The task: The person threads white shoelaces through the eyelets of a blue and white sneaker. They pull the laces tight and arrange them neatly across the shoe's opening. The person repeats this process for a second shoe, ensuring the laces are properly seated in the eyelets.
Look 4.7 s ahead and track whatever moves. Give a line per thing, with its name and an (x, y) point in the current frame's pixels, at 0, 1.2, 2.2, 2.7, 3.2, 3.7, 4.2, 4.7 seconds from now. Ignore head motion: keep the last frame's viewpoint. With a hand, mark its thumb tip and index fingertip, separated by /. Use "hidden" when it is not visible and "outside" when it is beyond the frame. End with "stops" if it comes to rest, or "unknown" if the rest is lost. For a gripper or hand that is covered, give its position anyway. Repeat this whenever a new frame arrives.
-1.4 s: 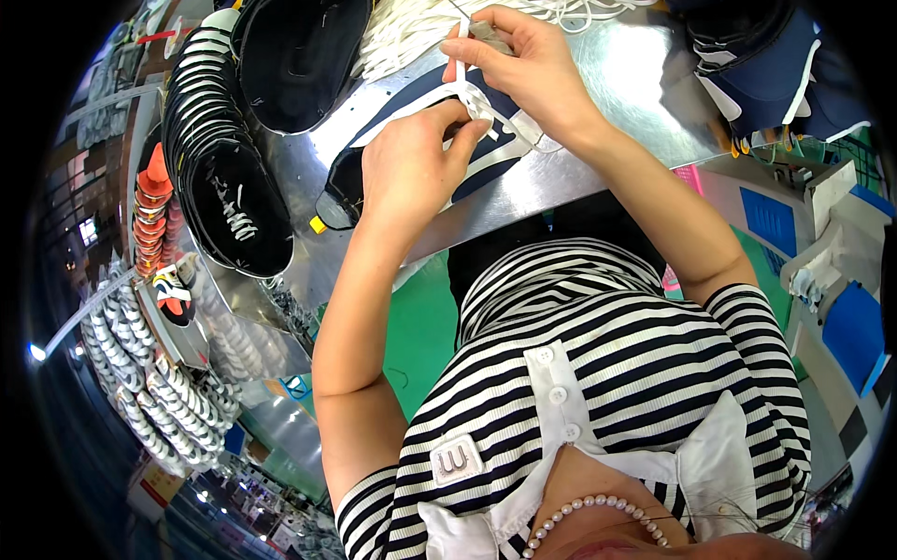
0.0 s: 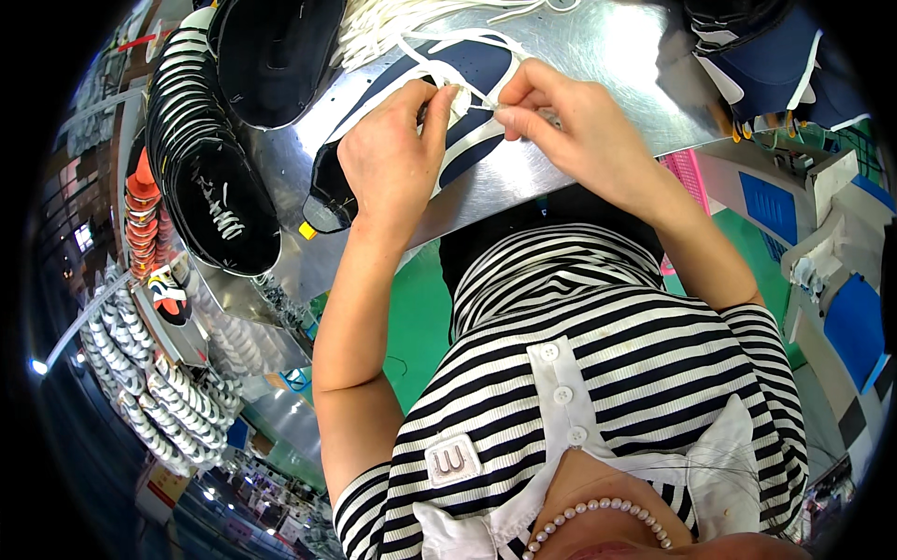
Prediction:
navy and white sneaker upper: (448, 119) (406, 115) (420, 130) (458, 130) (450, 124) (426, 129) (433, 123) (430, 132)
white shoelace: (451, 67) (486, 164) (485, 161) (327, 175) (394, 131) (308, 162) (493, 153) (496, 144)
lacing awl with gray handle: (512, 111) (579, 45) (558, 63) (613, 66) (587, 50) (494, 68) (510, 98) (500, 95)
left hand: (454, 91)/(433, 107) (442, 163)/(449, 146) (438, 142)/(437, 144) (195, 297)/(193, 297) (308, 157)/(322, 147) (158, 289)/(156, 288) (459, 112)/(444, 94) (446, 98)/(456, 114)
right hand: (502, 116)/(513, 107) (528, 73)/(540, 32) (500, 91)/(523, 52) (565, 76)/(572, 49) (536, 60)/(553, 37) (510, 76)/(503, 61) (478, 120)/(471, 110) (475, 113)/(484, 67)

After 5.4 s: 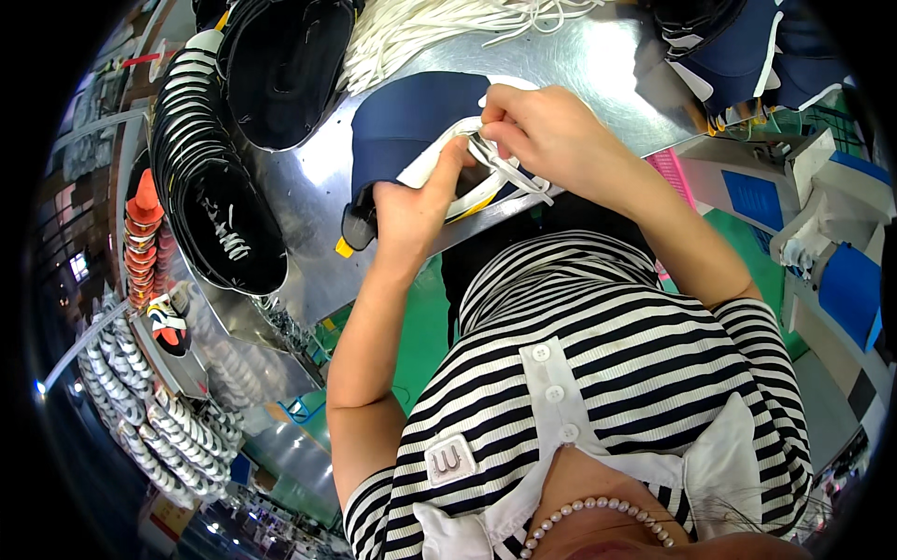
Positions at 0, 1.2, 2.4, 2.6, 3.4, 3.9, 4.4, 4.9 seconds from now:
navy and white sneaker upper: (442, 147) (437, 163) (436, 157) (436, 155) (428, 178) (432, 177) (433, 163) (444, 158)
white shoelace: (502, 165) (361, 177) (474, 154) (463, 169) (484, 183) (486, 184) (482, 170) (484, 152)
lacing awl with gray handle: (491, 129) (471, 61) (502, 167) (480, 163) (470, 125) (495, 159) (493, 130) (570, 131)
left hand: (466, 144)/(464, 141) (223, 318)/(232, 310) (476, 183)/(449, 169) (480, 192)/(453, 186) (460, 171)/(409, 143) (452, 174)/(410, 152) (438, 162)/(401, 136) (445, 199)/(398, 160)
right hand: (490, 127)/(500, 126) (464, 73)/(471, 56) (499, 173)/(506, 150) (485, 171)/(477, 153) (448, 149)/(447, 144) (483, 169)/(492, 151) (484, 142)/(491, 126) (519, 139)/(535, 127)

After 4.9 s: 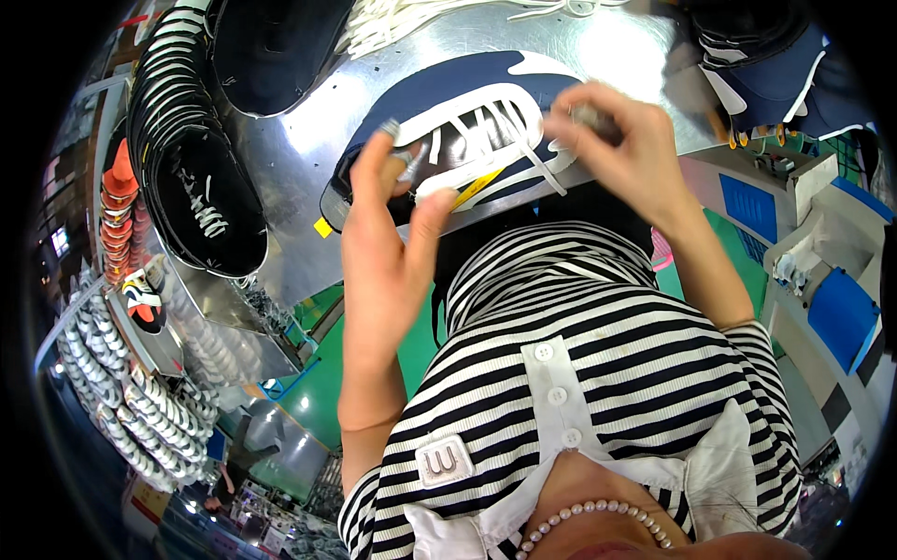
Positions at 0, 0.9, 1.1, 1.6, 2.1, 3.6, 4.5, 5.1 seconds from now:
navy and white sneaker upper: (455, 137) (443, 90) (428, 105) (436, 107) (438, 102) (434, 143) (428, 142) (438, 158)
white shoelace: (498, 133) (502, 136) (500, 91) (482, 88) (484, 81) (488, 131) (482, 139) (483, 162)
lacing awl with gray handle: (596, 122) (548, 237) (556, 120) (519, 69) (547, 135) hidden (508, 107) hidden
left hand: (452, 184)/(400, 135) (477, 145)/(458, 114) (468, 132)/(452, 108) (492, 133)/(459, 122) (496, 131)/(458, 123) (471, 178)/(457, 154) (460, 130)/(422, 115) (447, 149)/(422, 120)
right hand: (540, 124)/(556, 112) (519, 238)/(519, 233) (518, 145)/(512, 129) (492, 80)/(502, 50) (530, 135)/(543, 129) outside (493, 114)/(498, 101) (468, 126)/(474, 112)

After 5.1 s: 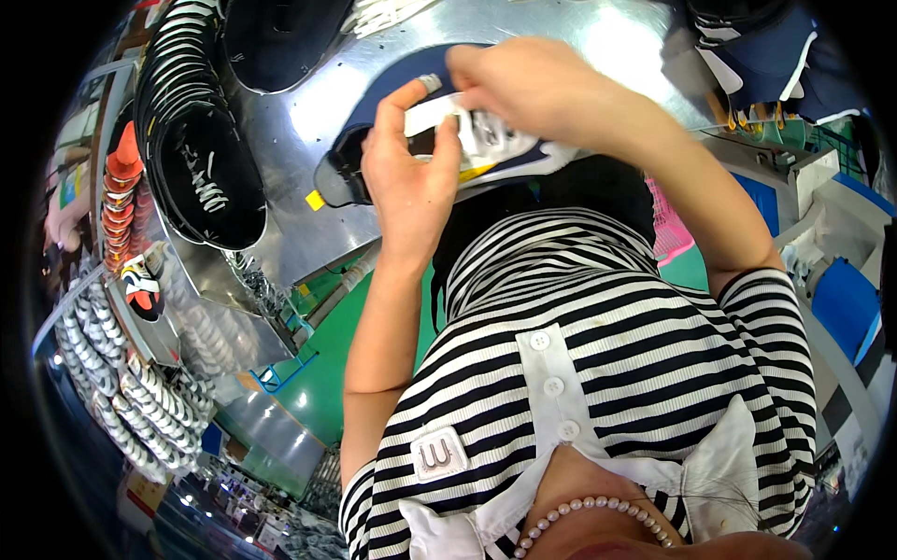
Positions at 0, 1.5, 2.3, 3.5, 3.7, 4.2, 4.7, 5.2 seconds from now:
navy and white sneaker upper: (442, 129) (460, 95) (454, 93) (457, 107) (474, 127) (448, 146) (238, 219) (208, 188)
white shoelace: (486, 136) (489, 98) (485, 82) (492, 89) (517, 119) (495, 102) (315, 139) (202, 193)
lacing awl with gray handle: hidden (560, 132) (533, 126) (525, 55) (523, 43) (525, 56) (443, 6) (391, 9)
left hand: (451, 120)/(427, 92) (459, 157)/(423, 112) (471, 125)/(439, 110) (478, 145)/(466, 120) (493, 174)/(469, 166) (399, 219)/(404, 186) (235, 154)/(229, 168) (266, 78)/(226, 89)
right hand: (473, 100)/(479, 88) (523, 140)/(524, 132) (514, 130)/(523, 122) (552, 88)/(555, 86) (516, 53)/(522, 42) (489, 69)/(485, 53) (439, 14)/outside (363, 41)/(352, 28)

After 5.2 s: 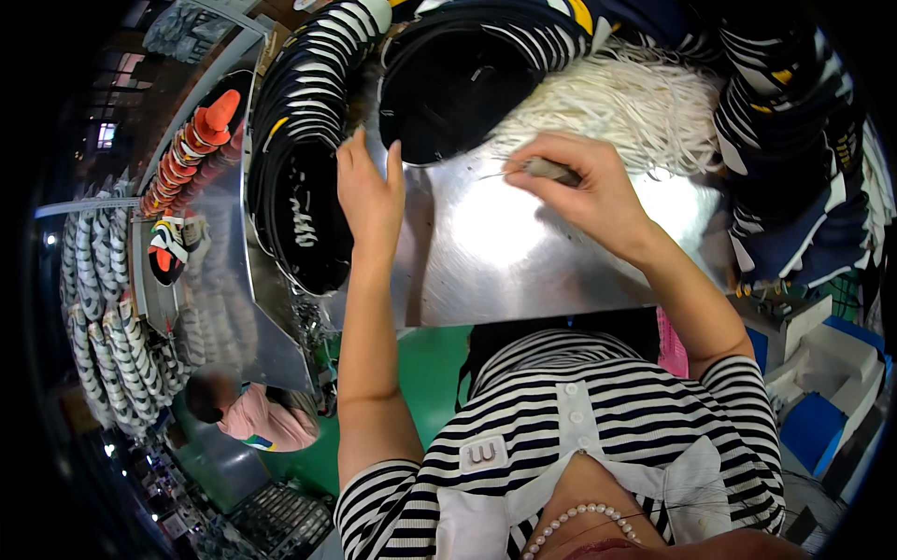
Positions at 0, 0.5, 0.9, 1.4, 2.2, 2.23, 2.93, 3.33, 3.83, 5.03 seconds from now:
navy and white sneaker upper: (455, 91) (486, 199) (543, 210) (530, 226) (526, 241) (527, 240) (521, 224) (528, 219) (486, 149) (531, 232)
white shoelace: hidden (746, 413) (613, 237) (588, 231) (583, 261) (583, 261) (599, 296) (577, 260) (572, 238) (579, 245)
lacing awl with gray handle: (549, 171) (607, 216) (639, 245) (619, 242) (598, 252) (598, 252) (643, 197) (617, 245) hidden (588, 205)
left hand: (393, 146)/(353, 135) (511, 236)/(496, 207) (534, 227)/(518, 200) (565, 211)/(582, 218) (573, 245)/(575, 237) (572, 244)/(574, 236) (538, 220)/(528, 218) (545, 260)/(539, 244) (501, 207)/(488, 190) (567, 227)/(552, 227)

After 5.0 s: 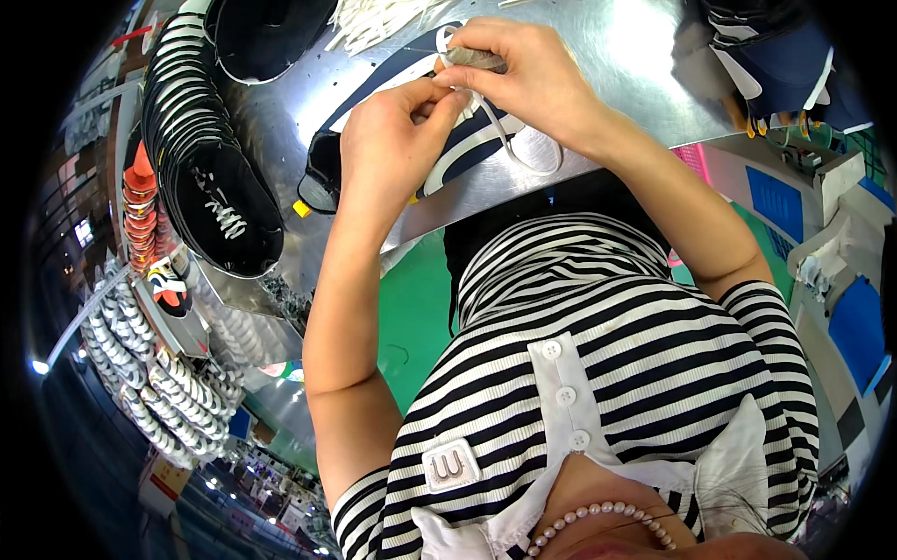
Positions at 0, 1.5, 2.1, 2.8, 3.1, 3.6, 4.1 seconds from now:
navy and white sneaker upper: (421, 119) (406, 143) (428, 127) (446, 92) (444, 97) (439, 117) (440, 111)
white shoelace: (488, 112) (493, 185) (510, 165) (391, 111) (501, 124) (519, 132) (516, 127)
lacing awl with gray handle: (475, 59) (566, 62) (576, 60) (608, 51) (616, 74) (521, 63) (527, 82)
left hand: (462, 96)/(452, 102) (471, 153)/(476, 150) (448, 115)/(447, 110) (306, 220)/(304, 213) (441, 95)/(434, 88) (442, 66)/(468, 105) (463, 93)/(449, 86)
right hand: (445, 76)/(449, 54) (507, 93)/(523, 37) (532, 70)/(542, 51) (567, 51)/(587, 29) (556, 84)/(549, 60) (488, 83)/(492, 48) (508, 93)/(513, 72)

